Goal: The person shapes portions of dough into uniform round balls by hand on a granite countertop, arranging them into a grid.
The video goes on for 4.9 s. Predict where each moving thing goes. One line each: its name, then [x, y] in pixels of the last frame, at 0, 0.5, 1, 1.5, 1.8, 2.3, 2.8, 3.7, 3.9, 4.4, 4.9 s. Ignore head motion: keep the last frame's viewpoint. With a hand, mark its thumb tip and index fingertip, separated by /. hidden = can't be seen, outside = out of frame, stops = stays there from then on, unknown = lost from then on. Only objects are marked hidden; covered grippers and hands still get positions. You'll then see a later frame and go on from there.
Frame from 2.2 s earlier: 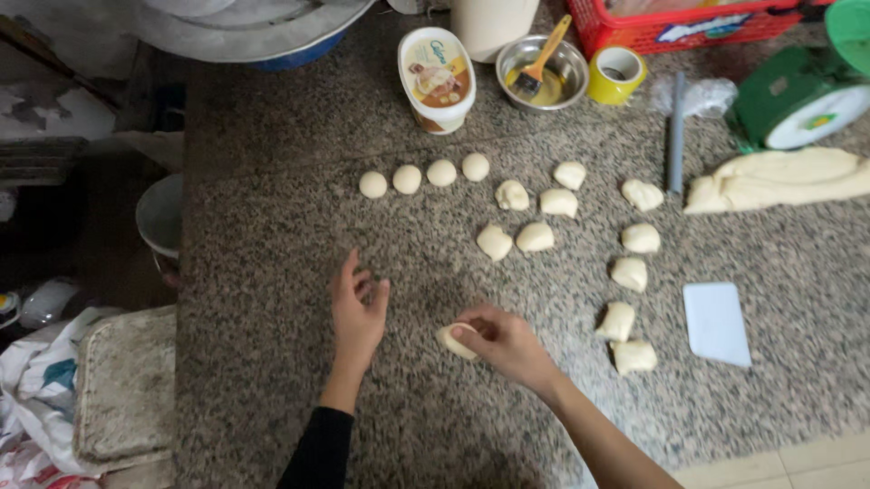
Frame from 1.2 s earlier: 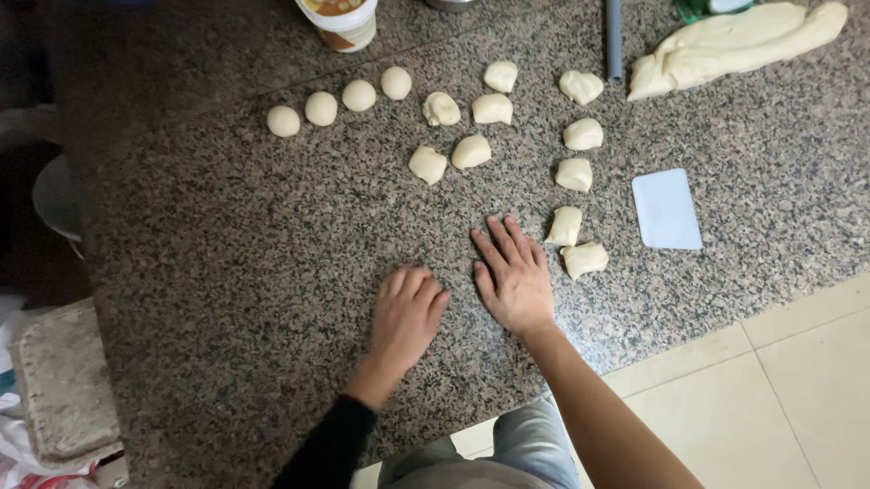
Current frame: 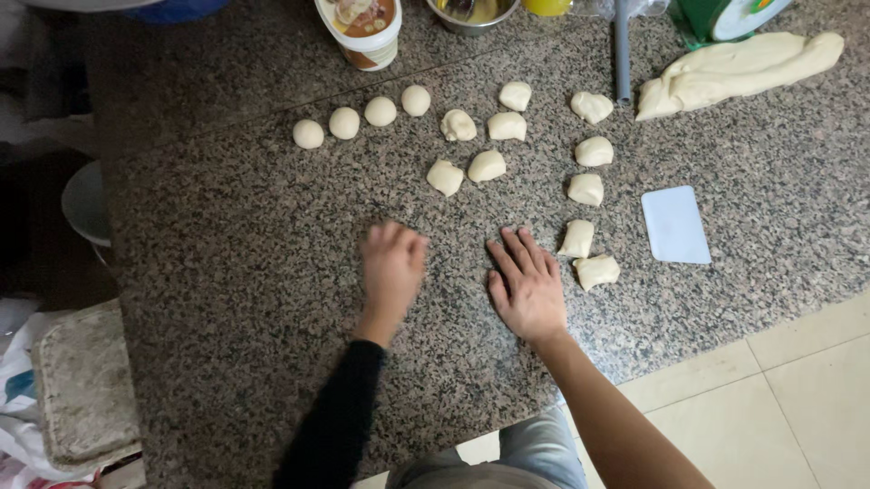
pale dough piece: hidden hidden hidden hidden [389, 286] hidden hidden [320, 187] [317, 147] [319, 157] [311, 155]
pale dough piece: [444, 177] [444, 177] [444, 177] [444, 177] [444, 177] [444, 177] [444, 177] [440, 173] [442, 171] [442, 178] [427, 283]
left hand: [426, 239]/[414, 248] [433, 249]/[423, 256] [445, 276]/[430, 281] [450, 314]/[434, 311] [419, 272]/[405, 271] [434, 284]/[420, 285] [431, 326]/[413, 313] [342, 193]/[319, 159] [336, 154]/[309, 123] [340, 167]/[303, 123] [357, 246]/[322, 218]
right hand: [492, 274]/[493, 241] [493, 272]/[493, 241] [495, 271]/[495, 238] [494, 272]/[493, 240] [494, 273]/[494, 241] [494, 273]/[493, 241] [492, 272]/[492, 239] [442, 189]/[446, 154] [442, 181]/[444, 154] [434, 190]/[444, 168] [427, 271]/[423, 258]

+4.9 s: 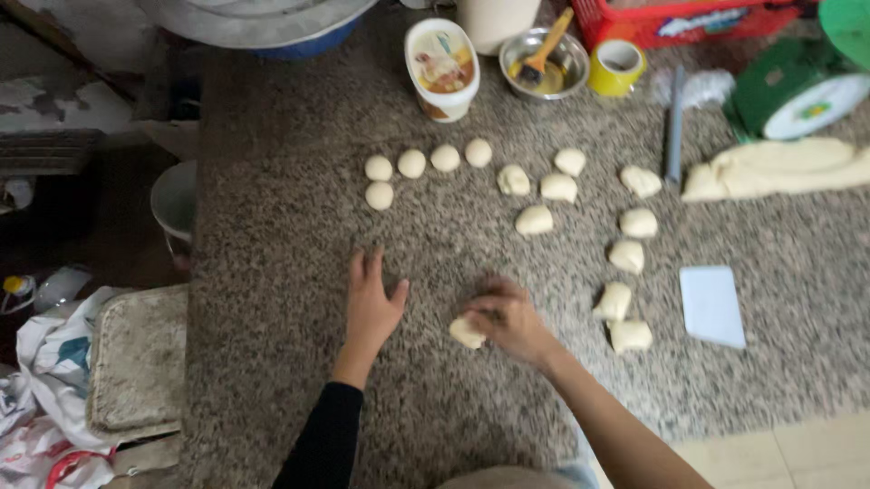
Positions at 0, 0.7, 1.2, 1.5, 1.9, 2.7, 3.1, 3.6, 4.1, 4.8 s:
pale dough piece: [468, 330] hidden hidden hidden hidden hidden hidden hidden hidden [410, 330]
left hand: [404, 282]/[376, 251] [485, 302]/[471, 301] [482, 296]/[464, 297] [466, 328]/[452, 322] [479, 350]/[463, 350] [474, 332]/[461, 332] [462, 316]/[454, 320] [471, 337]/[453, 336] [463, 355]/[451, 350] [436, 323]/[422, 317]
right hand: [469, 318]/[466, 305] [528, 324]/[529, 293] stops

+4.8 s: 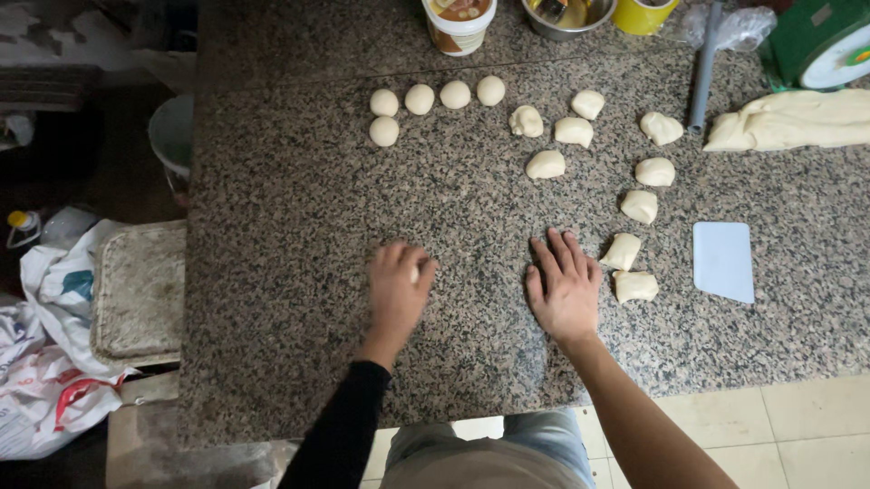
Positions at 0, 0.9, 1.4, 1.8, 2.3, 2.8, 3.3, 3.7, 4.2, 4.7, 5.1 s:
pale dough piece: [411, 273] [415, 217] [427, 125] [429, 122] [418, 118] stops
pale dough piece: [526, 121] [526, 121] [529, 119] [522, 133] [506, 151] [465, 264] hidden hidden hidden hidden hidden
left hand: [437, 267]/[423, 261] [429, 231]/[421, 189] [434, 135]/[426, 91] [433, 136]/[423, 87] [426, 145]/[386, 99] [410, 220]/[395, 194] [494, 285]/[484, 272] [492, 262]/[473, 265] [486, 268]/[474, 267] [471, 271]/[462, 269] [477, 268]/[466, 266]
right hand: [532, 269]/[538, 239] [540, 223]/[545, 212] [538, 114]/[544, 96] [521, 133]/[526, 116] [499, 159]/[508, 150] [478, 241]/[473, 225] [527, 257]/[530, 226] stops

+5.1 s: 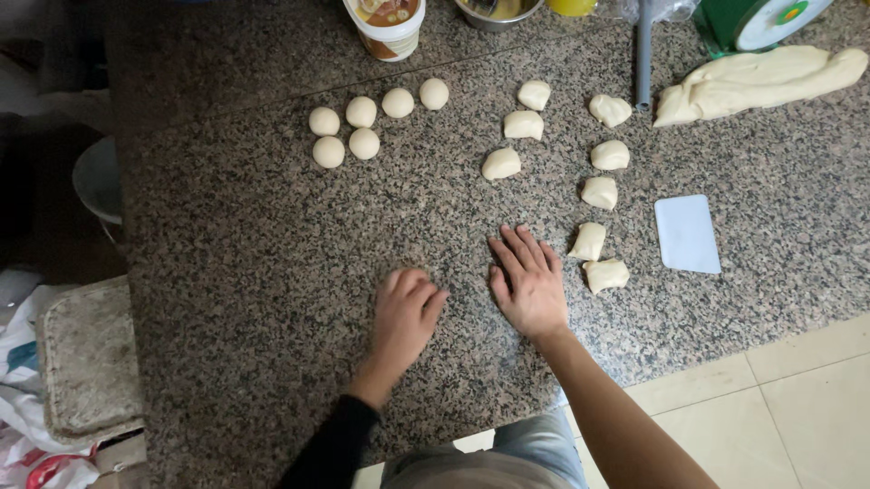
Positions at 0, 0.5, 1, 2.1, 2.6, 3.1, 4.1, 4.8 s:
pale dough piece: hidden hidden [399, 297] hidden hidden hidden [385, 318] [388, 329]
left hand: [448, 288]/[437, 287] [437, 303]/[427, 297] [426, 296]/[417, 291] [419, 264]/[407, 270] [425, 285]/[412, 291] [430, 309]/[418, 306] [411, 309]/[398, 305] [434, 319]/[419, 313]

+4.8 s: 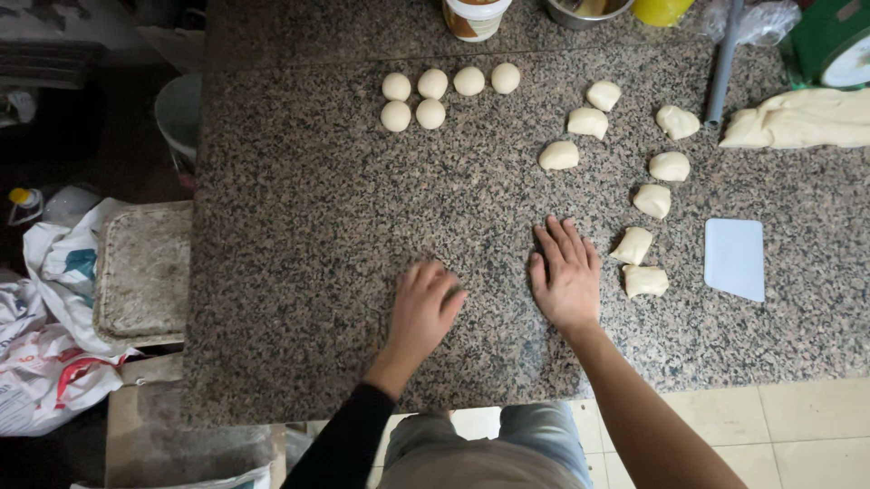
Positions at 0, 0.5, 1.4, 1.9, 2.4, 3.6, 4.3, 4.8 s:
pale dough piece: [420, 291] [421, 300] [464, 120] [469, 106] [470, 94] stops
pale dough piece: [559, 155] [559, 155] [559, 155] [554, 153] [528, 182] [467, 228] hidden hidden
left hand: [467, 288]/[453, 281] [448, 295]/[432, 283] [476, 132]/[470, 91] [478, 115]/[468, 70] [468, 138]/[450, 96] [469, 225]/[468, 203] [502, 272]/[489, 264] [487, 256]/[474, 248]
right hand: [535, 257]/[540, 227] [535, 256]/[540, 227] [563, 186]/[579, 168] [545, 156]/[546, 128] [523, 179]/[526, 170] [526, 204]/[534, 186] [529, 236]/[547, 199] [529, 237]/[546, 199]

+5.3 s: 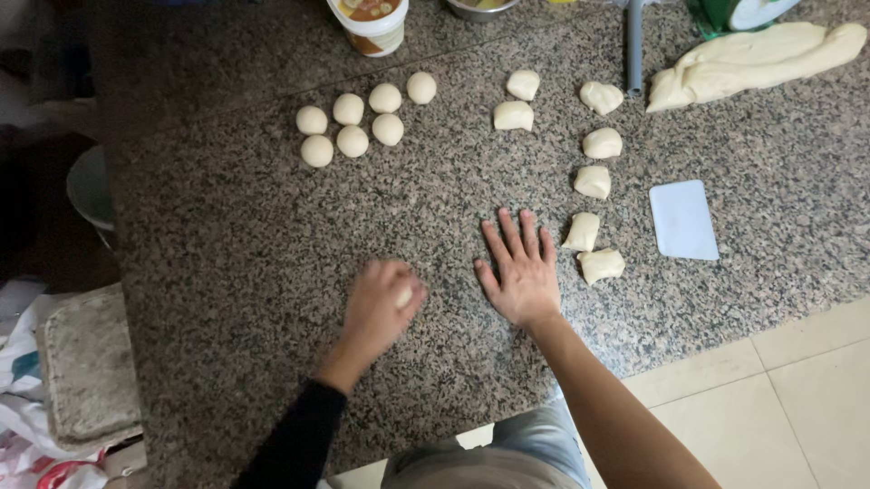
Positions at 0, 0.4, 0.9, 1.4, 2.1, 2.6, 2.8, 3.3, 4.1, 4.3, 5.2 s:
pale dough piece: [400, 295] [396, 297] [391, 299] [380, 288] [373, 289] [367, 290] [365, 291] [373, 289] [376, 308] [377, 314] [387, 347]
left hand: [423, 289]/[412, 287] [437, 300]/[427, 298] [415, 293]/[404, 293] [398, 281]/[389, 280] [435, 299]/[417, 304] [429, 316]/[415, 319] [386, 274]/[377, 276] [395, 274]/[383, 278] [397, 297]/[383, 297] [422, 295]/[412, 296] [411, 347]/[396, 327]

